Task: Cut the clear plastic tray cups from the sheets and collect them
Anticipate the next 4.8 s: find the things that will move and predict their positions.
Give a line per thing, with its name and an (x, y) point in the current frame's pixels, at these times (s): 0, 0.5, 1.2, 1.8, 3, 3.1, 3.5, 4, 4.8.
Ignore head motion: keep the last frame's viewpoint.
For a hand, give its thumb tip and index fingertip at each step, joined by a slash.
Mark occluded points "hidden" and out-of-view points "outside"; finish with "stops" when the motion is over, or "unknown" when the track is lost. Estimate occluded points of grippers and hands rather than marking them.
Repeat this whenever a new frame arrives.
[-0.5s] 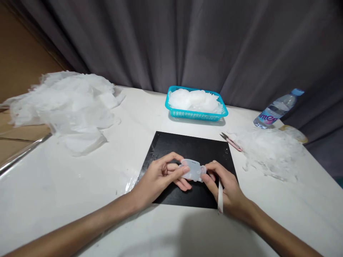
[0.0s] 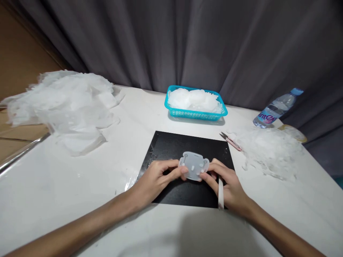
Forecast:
white craft knife: (221, 192) (224, 186) (227, 185) (221, 157) (178, 170) (187, 170) (204, 179) (211, 162) (220, 141)
clear plastic tray cup: (193, 166) (194, 160) (194, 164) (198, 142) hidden hidden hidden hidden hidden
clear molded plastic sheet: hidden hidden hidden hidden (153, 143) (157, 153) (157, 165) (157, 204) (182, 176)
clear plastic tray cup: hidden hidden hidden hidden (144, 137) (150, 147) (137, 141) (116, 201) (170, 144)
left hand: (188, 167)/(186, 177) (187, 162)/(185, 180) (187, 163)/(182, 183) (154, 137)/(152, 139) (152, 134)/(152, 138) (165, 147)/(167, 143) (145, 127)/(147, 143) (113, 186)/(151, 175) (172, 145)/(172, 143)
right hand: (201, 174)/(200, 177) (205, 167)/(200, 167) (211, 162)/(203, 169) (208, 139)/(208, 140) (165, 160)/(168, 140) (170, 160)/(171, 142) (170, 180)/(179, 178) unknown

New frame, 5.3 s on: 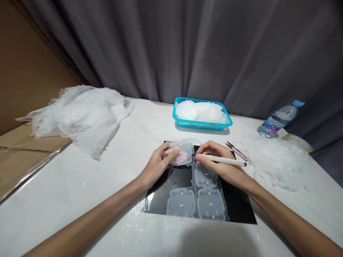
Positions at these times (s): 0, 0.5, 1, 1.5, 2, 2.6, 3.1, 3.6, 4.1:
white craft knife: (220, 159) (206, 167) (206, 169) (206, 171) (205, 169) (208, 174) (209, 173) (205, 176) (206, 182)
left hand: (184, 149)/(181, 150) (177, 157)/(179, 150) (179, 160)/(177, 155) (178, 160)/(173, 157) (179, 161)/(178, 157) (180, 163)/(186, 162) stops
right hand: (196, 157)/(198, 155) (188, 167)/(187, 167) (189, 167)/(187, 166) (189, 168)/(186, 168) stops

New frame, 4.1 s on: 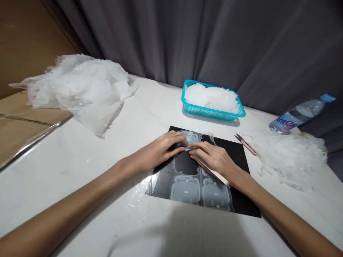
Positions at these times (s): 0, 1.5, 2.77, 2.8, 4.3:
white craft knife: (211, 171) (215, 168) (238, 142) (239, 141) (222, 165)
clear molded plastic sheet: (200, 175) (199, 173) (200, 169) (200, 168) (199, 173)
clear plastic tray cup: (189, 140) (186, 136) (206, 128) (206, 127) (186, 148)
left hand: (187, 148)/(190, 147) (193, 143)/(188, 151) (184, 151)/(181, 155) (184, 150)/(180, 154) (192, 146)/(191, 142)
right hand: (194, 156)/(191, 156) (196, 152)/(193, 140) (220, 125)/(222, 118) (220, 125)/(222, 118) (197, 153)/(193, 134)

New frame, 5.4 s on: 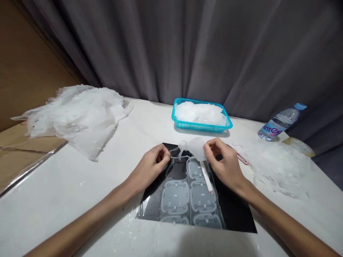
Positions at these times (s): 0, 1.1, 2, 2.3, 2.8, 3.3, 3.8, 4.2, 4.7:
clear plastic tray cup: (195, 148) (182, 178) (177, 172) (177, 170) (180, 172) (179, 171) (179, 172) (180, 168) (183, 167)
left hand: (169, 154)/(167, 156) (187, 170)/(180, 162) (186, 165)/(185, 170) (185, 162)/(183, 169) (187, 169)/(186, 174) (186, 166)/(184, 167) (186, 167)/(184, 166) (186, 168)/(186, 168) (186, 164)/(181, 161)
right hand: (207, 145)/(208, 150) (183, 163)/(187, 167) (186, 167)/(186, 163) (187, 165)/(187, 166) (190, 151)/(192, 151) (191, 170)/(190, 169) (193, 169)/(191, 166) (193, 170)/(193, 170) (190, 173)/(190, 172)

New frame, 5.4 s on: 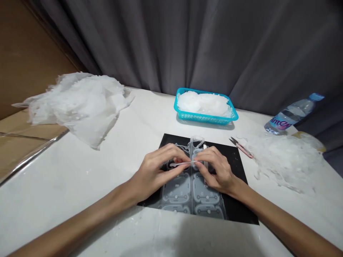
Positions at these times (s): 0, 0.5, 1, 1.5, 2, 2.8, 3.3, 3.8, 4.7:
white craft knife: (206, 166) (206, 166) (206, 166) (206, 166) (206, 166) (226, 169) (244, 162) (242, 165) (234, 180)
clear plastic tray cup: (182, 164) (186, 167) (187, 166) (307, 136) hidden hidden hidden hidden hidden
left hand: (186, 166)/(190, 164) (186, 169)/(192, 168) (187, 167)/(191, 167) (199, 193)/(199, 162) (195, 191)/(200, 156) (193, 184)/(196, 153) (197, 184)/(204, 172) stops
right hand: (198, 164)/(194, 162) (199, 164)/(195, 164) (200, 163)/(198, 164) (299, 129)/(307, 131) (202, 156)/(203, 146) (218, 162)/(208, 142) (224, 158)/(221, 159) (215, 162)/(213, 165) (211, 172)/(205, 171)

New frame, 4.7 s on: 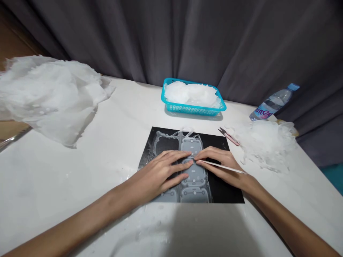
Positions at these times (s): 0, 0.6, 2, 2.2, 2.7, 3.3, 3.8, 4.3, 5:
white craft knife: (221, 167) (223, 172) (252, 165) (228, 178) (205, 175) (200, 164) (205, 174) (204, 178) (220, 178)
clear molded plastic sheet: (180, 169) (180, 169) (181, 173) (181, 174) (181, 176) (186, 172) (184, 174) (183, 175) (181, 177)
clear plastic tray cup: (191, 148) (191, 148) (180, 154) (178, 151) (177, 157) (178, 177) (173, 174) (175, 174) (179, 166)
left hand: (188, 176)/(196, 164) (188, 176)/(195, 165) (187, 155)/(187, 155) (182, 146)/(180, 150) (189, 155)/(178, 153) (191, 172)/(177, 170) (188, 161)/(185, 165) (190, 165)/(190, 165) (184, 153)/(183, 156)
right hand: (200, 163)/(194, 162) (204, 165)/(195, 166) (215, 151)/(204, 148) (212, 150)/(202, 146) (191, 162)/(189, 160) (201, 151)/(201, 155) (192, 162)/(185, 155) (191, 164)/(190, 166) (205, 153)/(202, 145)

